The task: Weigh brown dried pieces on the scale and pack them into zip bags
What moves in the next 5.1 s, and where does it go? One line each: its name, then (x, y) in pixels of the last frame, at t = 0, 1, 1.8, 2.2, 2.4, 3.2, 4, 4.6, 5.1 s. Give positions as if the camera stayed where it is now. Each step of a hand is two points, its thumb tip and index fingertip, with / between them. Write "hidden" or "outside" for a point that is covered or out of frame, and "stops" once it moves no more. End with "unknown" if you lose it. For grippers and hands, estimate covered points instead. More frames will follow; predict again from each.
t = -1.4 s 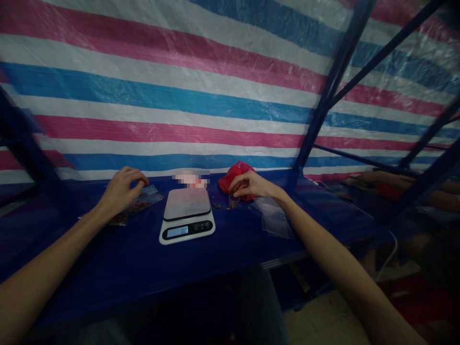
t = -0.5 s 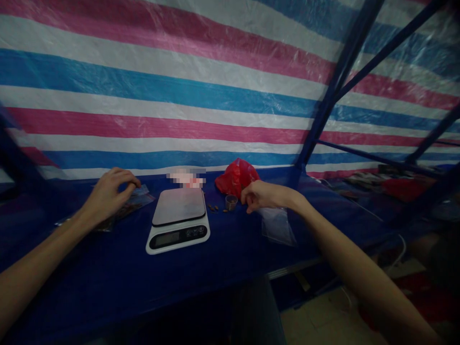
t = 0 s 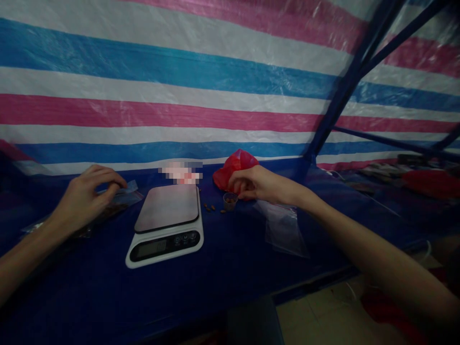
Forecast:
left hand: (120, 183)/(125, 189) (110, 181)/(118, 184) stops
right hand: (240, 195)/(232, 193) (223, 207)/(220, 208) (223, 193)/(221, 197) (210, 207)/(204, 213) (217, 195)/(214, 202) (239, 198)/(228, 199) (241, 194)/(221, 191) (205, 192)/(204, 193) (221, 198)/(221, 195)

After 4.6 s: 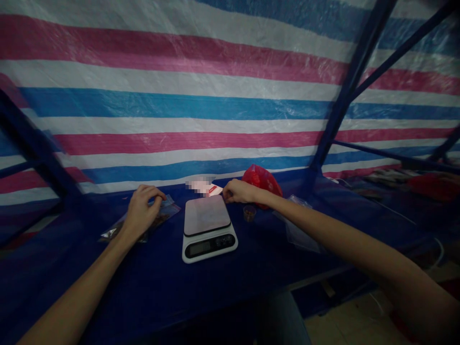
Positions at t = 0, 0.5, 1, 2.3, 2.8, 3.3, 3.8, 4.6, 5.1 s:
red plastic bag: (262, 182) (262, 182) (253, 184) (252, 186) (255, 186) (255, 178) stops
left hand: (160, 196)/(165, 201) (164, 196)/(168, 202) (169, 199)/(173, 202) (180, 206)/(182, 212) stops
right hand: (229, 202)/(228, 203) (248, 206)/(246, 204) (266, 188)/(260, 192) (252, 190)/(247, 188) (254, 185)/(248, 188) (263, 165)/(260, 168) (242, 209)/(243, 214) (249, 210)/(244, 209) (247, 196)/(242, 200)

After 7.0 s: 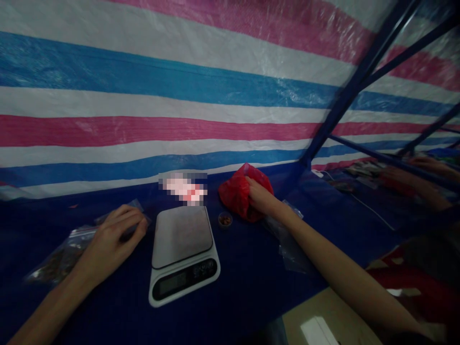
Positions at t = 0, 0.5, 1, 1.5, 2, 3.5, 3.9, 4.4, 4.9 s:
red plastic bag: (243, 192) (242, 195) (241, 206) (242, 203) hidden (248, 216) (249, 224) stops
left hand: (148, 224)/(147, 229) (137, 216)/(136, 223) (133, 215)/(136, 220) (138, 216)/(138, 221) (136, 218)/(136, 223) (141, 220)/(134, 231) (140, 219)/(134, 231) (142, 221)/(135, 235) (141, 222)/(134, 236)

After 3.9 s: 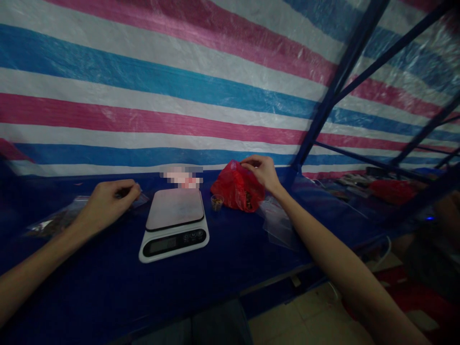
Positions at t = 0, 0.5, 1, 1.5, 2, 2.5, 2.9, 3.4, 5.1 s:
right hand: (242, 165)/(240, 164) (218, 196)/(216, 198) (215, 200)/(213, 200) (217, 200)/(212, 200) (216, 199)/(209, 198) (214, 196)/(206, 191) (219, 188)/(210, 192) (216, 205)/(204, 201) (228, 194)/(222, 197)

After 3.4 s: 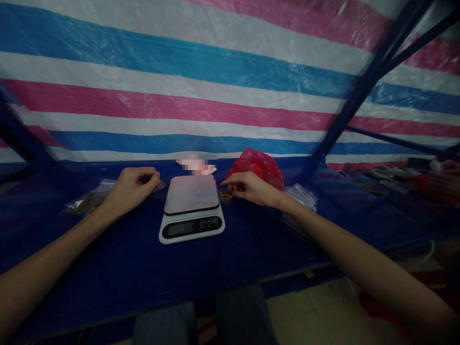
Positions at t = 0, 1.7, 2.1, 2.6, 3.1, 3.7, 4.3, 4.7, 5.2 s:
left hand: (162, 175)/(153, 189) (161, 172)/(150, 186) (159, 172)/(148, 184) (152, 174)/(146, 184) (165, 180)/(158, 189) (156, 174)/(145, 186) stops
right hand: (231, 193)/(219, 189) (243, 183)/(237, 185) (247, 179)/(244, 181) (257, 156)/(252, 156) (235, 184)/(231, 183) (230, 193)/(224, 193) stops

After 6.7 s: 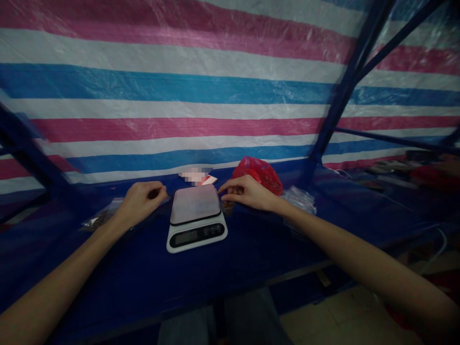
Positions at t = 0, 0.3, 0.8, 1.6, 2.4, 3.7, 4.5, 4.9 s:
red plastic bag: (257, 175) (257, 175) (257, 175) (257, 175) (248, 183) (252, 181) (253, 177) (253, 177)
right hand: (220, 199)/(218, 195) (220, 190)/(215, 182) (216, 196)/(215, 197) (226, 192)/(217, 194) (258, 186)/(251, 185) (255, 176)/(249, 179) (228, 197)/(223, 201) (226, 199)/(220, 197)

